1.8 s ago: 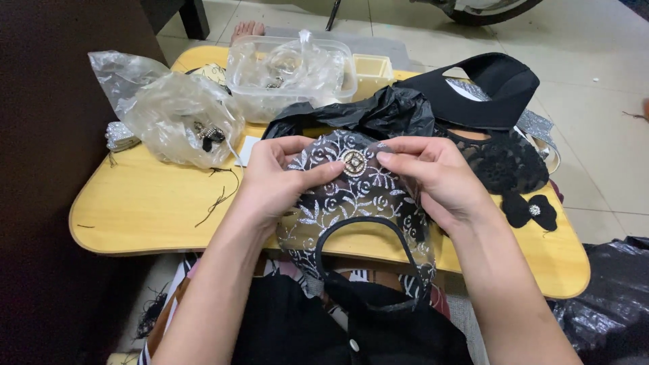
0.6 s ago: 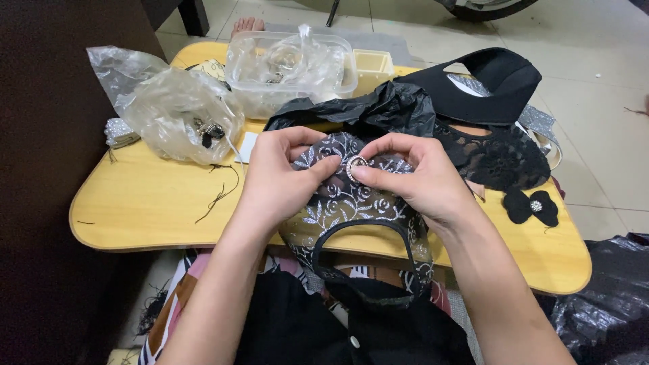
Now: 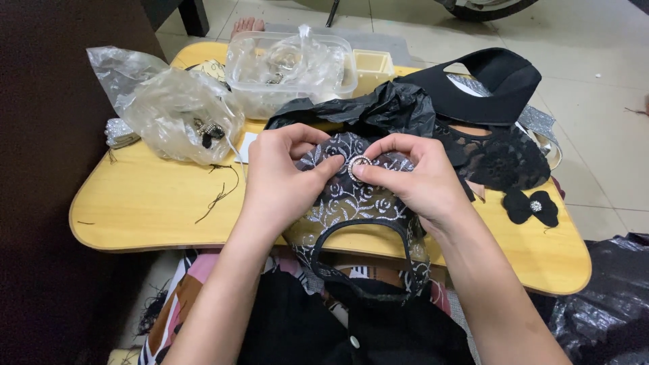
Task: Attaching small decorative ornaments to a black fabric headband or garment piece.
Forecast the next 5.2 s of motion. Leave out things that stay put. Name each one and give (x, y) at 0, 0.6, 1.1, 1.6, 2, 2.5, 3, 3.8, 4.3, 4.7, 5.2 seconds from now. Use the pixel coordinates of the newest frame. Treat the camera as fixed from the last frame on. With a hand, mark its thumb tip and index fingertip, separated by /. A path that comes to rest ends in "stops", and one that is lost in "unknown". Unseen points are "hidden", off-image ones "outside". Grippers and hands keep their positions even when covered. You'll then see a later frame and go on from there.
black lace headband with silver embroidery: (355, 203) (356, 201) (356, 202) (346, 195) (346, 194) (345, 193) (332, 198) (344, 185) (332, 157) (331, 159) (351, 177)
round rhinestone brooch: (359, 167) (355, 164) (351, 166) (345, 162) (349, 161) (350, 171) (348, 174) (385, 153) (455, 155) (457, 144) (360, 117)
left hand: (330, 163)/(327, 145) (329, 160)/(328, 141) (330, 163)/(329, 144) (318, 154)/(310, 142) (319, 152)/(312, 141) (313, 156)/(307, 150) (311, 158)/(307, 151) (323, 177)/(314, 156) (301, 151)/(288, 132) (288, 144)/(282, 133) (326, 159)/(320, 151)
right hand: (355, 178)/(361, 160) (351, 175)/(360, 156) (344, 175)/(355, 155) (350, 163)/(358, 131) (360, 169)/(365, 137) (355, 166)/(368, 127) (344, 196)/(343, 162) (372, 163)/(387, 148) (448, 158)/(458, 145) (449, 148)/(461, 132) (355, 123)/(358, 109)

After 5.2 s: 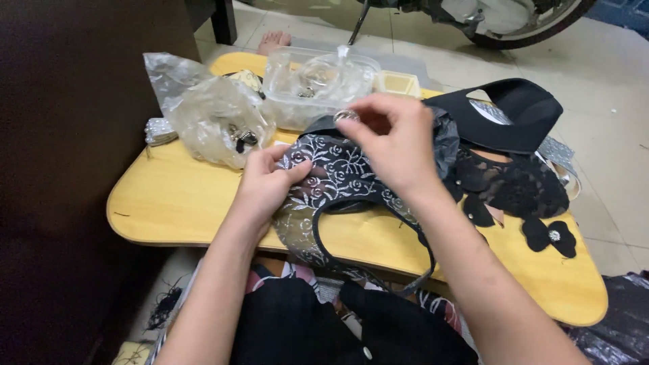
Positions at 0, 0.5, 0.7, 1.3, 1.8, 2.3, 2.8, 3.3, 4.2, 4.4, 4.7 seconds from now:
black lace headband with silver embroidery: (340, 177) (362, 188) (386, 196) (385, 194) (377, 152) (438, 109) (428, 113) (463, 78) (450, 119) (491, 122) (491, 122)
black fabric bow with rhinestone center: (552, 236) (552, 236) (552, 236) (552, 236) (552, 236) (552, 236) (552, 236) (552, 236) (361, 117) (398, 169) (411, 165)
left hand: (314, 161)/(308, 153) (341, 177)/(345, 167) (357, 188)/(357, 173) (354, 184)/(351, 174) (328, 151)/(325, 143) (417, 184)/(391, 131) (376, 151)/(338, 122) (398, 162)/(413, 151) (352, 123)/(342, 116) (400, 176)/(385, 164) (403, 171)/(400, 149)
right hand: (341, 124)/(343, 109) (348, 92)/(343, 78) (368, 107)/(347, 103) (374, 123)/(368, 110) (417, 161)/(418, 156) (425, 155)/(428, 142) (457, 146)/(468, 140) (497, 147)/(501, 143) (508, 161)/(517, 146) (468, 143)/(462, 134) (412, 141)/(423, 135)

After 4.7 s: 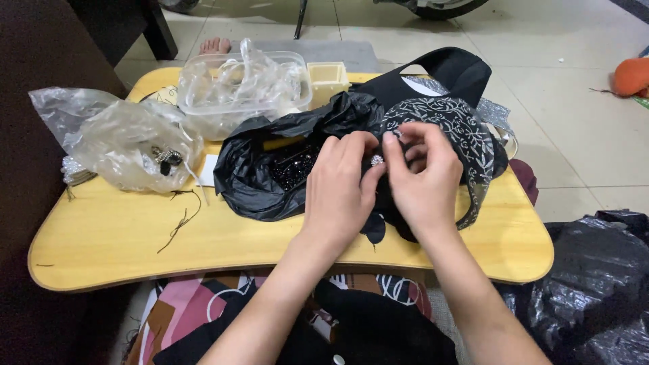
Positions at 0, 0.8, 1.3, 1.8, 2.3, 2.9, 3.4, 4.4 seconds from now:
black fabric bow with rhinestone center: (377, 162) (380, 184) stops
black plastic bag: (289, 157) (291, 136) (297, 134) (270, 131) stops
plain black fabric bow: hidden (327, 165) (327, 165) (326, 161) (326, 162) (320, 122) (324, 139) (244, 160)
left hand: (379, 169)/(374, 147) (276, 139)/(273, 136) (274, 141)/(281, 119) (312, 156)/(314, 144) (319, 181)/(322, 159) (291, 134)/(304, 135) (227, 135)/(248, 142) (154, 159)/(154, 166)
right hand: (386, 138)/(397, 132) (408, 154)/(404, 162) (406, 163)/(405, 164) (393, 166)/(386, 159) (386, 169)/(376, 164) (383, 160)/(371, 153) (330, 129)/(331, 142) (248, 148)/(249, 167)

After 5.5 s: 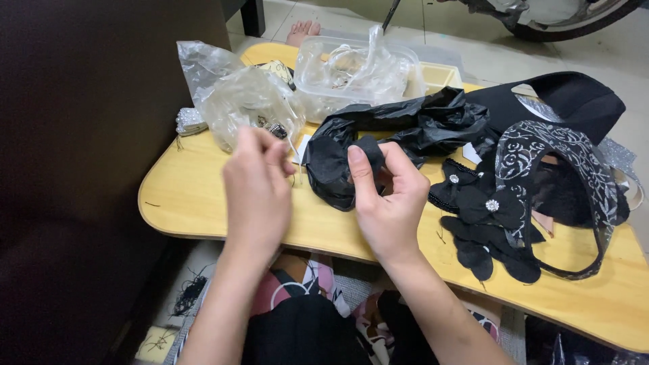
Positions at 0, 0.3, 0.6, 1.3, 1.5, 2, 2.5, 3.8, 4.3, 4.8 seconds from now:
plain black fabric bow: (347, 160) (348, 162) (341, 166) (333, 175) stops
needle with black thread: (289, 192) (289, 192) hidden hidden hidden hidden hidden hidden (290, 193) (285, 170)
left hand: (281, 142)/(283, 156) (280, 149)/(281, 139) (316, 154)/(308, 147) (295, 163)/(299, 172) (292, 159)/(294, 166) (300, 152)/(301, 147) (310, 176)/(314, 169) (301, 159)/(306, 155) (301, 185)/(306, 184) (278, 175)/(276, 182)
right hand: (353, 147)/(350, 166) (353, 149)/(349, 167) (345, 152)/(346, 175) (339, 159)/(340, 181) (336, 160)/(338, 184) (337, 159)/(339, 184) (340, 157)/(344, 180) stops

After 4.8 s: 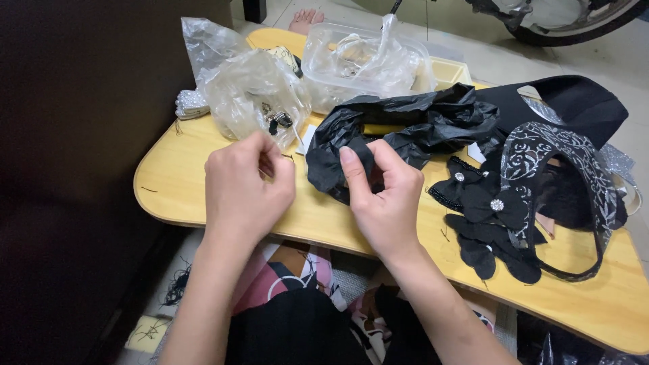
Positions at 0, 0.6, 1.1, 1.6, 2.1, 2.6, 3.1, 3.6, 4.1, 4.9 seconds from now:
plain black fabric bow: (335, 165) (337, 164) (332, 164) (342, 175) (342, 176) (342, 174) (317, 184) (312, 178) (314, 187) (301, 172)
needle with black thread: (287, 156) (304, 161) (308, 167) (314, 155) (312, 155) (315, 158) (312, 154) (310, 150) (309, 157) (323, 147)
left hand: (278, 162)/(276, 168) (302, 161)/(304, 160) (308, 163)/(309, 159) (307, 161)/(309, 157) (302, 159)/(311, 159) (305, 164)/(313, 167) (288, 166)/(293, 170) (300, 156)/(301, 150) (301, 165)/(299, 159) (300, 155)/(298, 143)
right hand: (347, 147)/(345, 172) (349, 148)/(346, 173) (347, 148)/(357, 140) (324, 158)/(318, 161) (321, 159)/(314, 163) (324, 159)/(318, 166) (346, 155)/(341, 140) (317, 161)/(310, 159) (316, 157)/(312, 165) (332, 154)/(324, 157)

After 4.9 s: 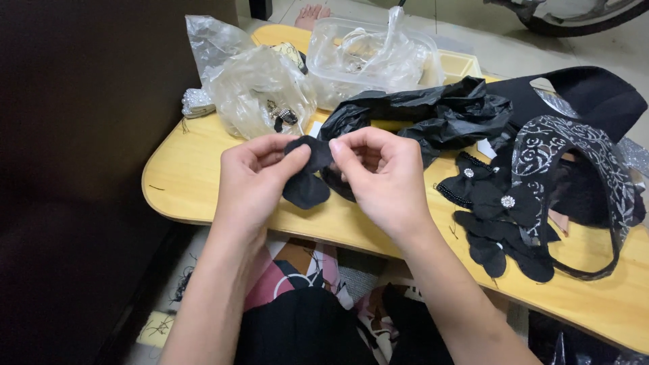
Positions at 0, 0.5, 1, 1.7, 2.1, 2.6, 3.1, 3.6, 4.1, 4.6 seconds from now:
plain black fabric bow: (307, 168) (303, 167) (309, 173) (303, 167) (295, 169) (298, 174) (299, 172) (292, 171) (292, 172) (287, 169)
needle with black thread: (330, 143) (316, 149) (322, 154) (323, 150) (308, 156) (313, 159) (331, 149) (313, 156) (313, 163) (334, 155)
left hand: (306, 151)/(305, 140) (302, 159)/(304, 159) (310, 169)/(312, 169) (312, 157)/(310, 154) (296, 163)/(299, 160) (299, 169)/(305, 172) (301, 170)/(306, 167) (298, 171)/(298, 168) (299, 174)/(292, 183) (294, 171)/(291, 179)
right hand: (339, 150)/(331, 153) (327, 146)/(317, 148) (331, 160)/(334, 158) (332, 159)/(328, 165) (318, 160)/(310, 160) (318, 160)/(317, 167) (338, 147)/(335, 153) (324, 165)/(319, 152) (320, 172)/(322, 164) (349, 151)/(350, 146)

